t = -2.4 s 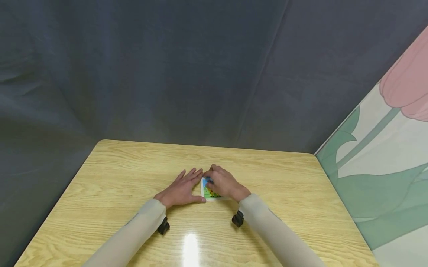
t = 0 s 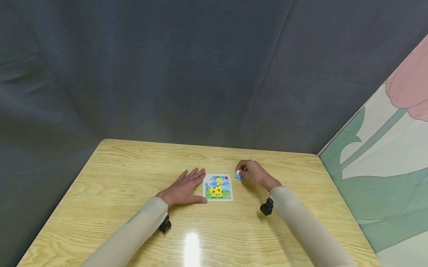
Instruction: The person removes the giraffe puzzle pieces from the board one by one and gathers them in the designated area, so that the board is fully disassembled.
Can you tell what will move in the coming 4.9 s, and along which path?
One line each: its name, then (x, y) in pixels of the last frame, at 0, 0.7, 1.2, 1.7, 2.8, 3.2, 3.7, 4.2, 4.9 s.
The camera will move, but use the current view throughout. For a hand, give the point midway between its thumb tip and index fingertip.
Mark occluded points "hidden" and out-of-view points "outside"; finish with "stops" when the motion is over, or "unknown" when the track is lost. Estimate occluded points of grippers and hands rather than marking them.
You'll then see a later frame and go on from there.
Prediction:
giraffe head puzzle piece: (218, 180) (218, 180) (217, 179) (218, 179) (217, 179) (218, 179) (228, 175) (247, 174) (249, 176)
right hand: (243, 172) (228, 178) (221, 181) (221, 181) (222, 181) (223, 180) (235, 173) (254, 173) (256, 175)

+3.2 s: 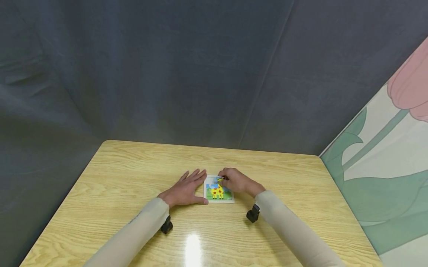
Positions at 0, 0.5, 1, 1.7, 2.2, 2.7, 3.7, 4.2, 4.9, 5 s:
giraffe head puzzle piece: (219, 179) (229, 175) (248, 174) (250, 177) stops
right hand: (224, 181) (237, 174) (255, 174) (257, 176) (253, 175) (235, 181) (230, 183) stops

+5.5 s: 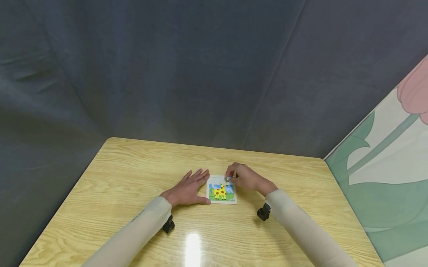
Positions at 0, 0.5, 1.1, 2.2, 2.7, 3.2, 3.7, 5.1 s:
blue puzzle piece with red sun: (228, 181) (232, 181) (255, 178) (268, 182) stops
blue, green and yellow puzzle piece: (213, 189) (213, 189) (213, 189) (213, 189) (213, 189) (213, 189) (213, 189) (227, 183)
right hand: (233, 179) (237, 177) (259, 174) (269, 180) (259, 179) (228, 185) (221, 190) (234, 183)

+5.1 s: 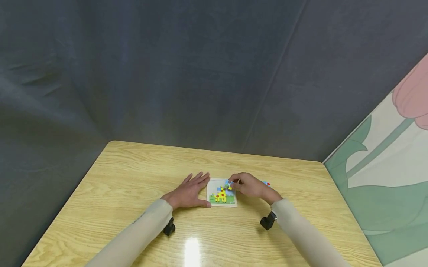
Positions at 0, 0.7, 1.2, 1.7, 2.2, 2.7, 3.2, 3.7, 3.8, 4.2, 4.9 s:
blue, green and yellow puzzle piece: (227, 185) (260, 181) (264, 186) (257, 194) (244, 195) stops
giraffe body puzzle piece: (222, 192) (222, 192) (222, 192) (222, 192) (222, 192) (222, 192) (222, 192) (222, 191) (221, 190) (225, 187) (250, 190)
right hand: (234, 186) (265, 180) (270, 186) (263, 194) (251, 195) (245, 192) (229, 192) (228, 192) (227, 190) (232, 183) (257, 185)

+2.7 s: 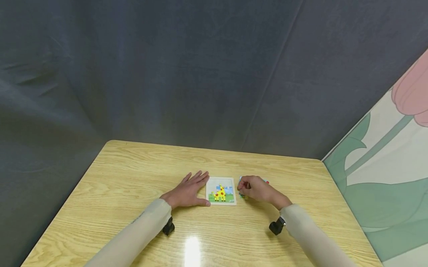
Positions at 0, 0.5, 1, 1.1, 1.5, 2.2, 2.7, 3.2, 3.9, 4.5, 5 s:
giraffe body puzzle piece: (221, 191) (221, 191) (221, 189) (220, 188) (224, 185) (249, 188) (257, 194) (256, 194) hidden hidden hidden
right hand: (244, 191) (229, 191) (227, 191) (226, 189) (231, 181) (256, 184) (265, 189) (264, 191) (239, 190) (236, 192) (235, 192)

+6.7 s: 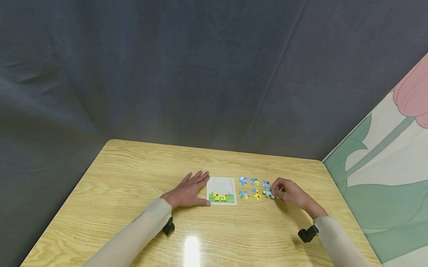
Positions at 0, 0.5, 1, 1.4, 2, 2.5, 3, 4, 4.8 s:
green grass corner puzzle piece: (213, 198) (213, 198) (213, 198) (213, 198) (213, 197) (214, 197) (213, 197) (240, 206) (245, 207)
right hand: (277, 192) (276, 194) (261, 190) (234, 192) (221, 199) (221, 199) (220, 195) (247, 204) (253, 206)

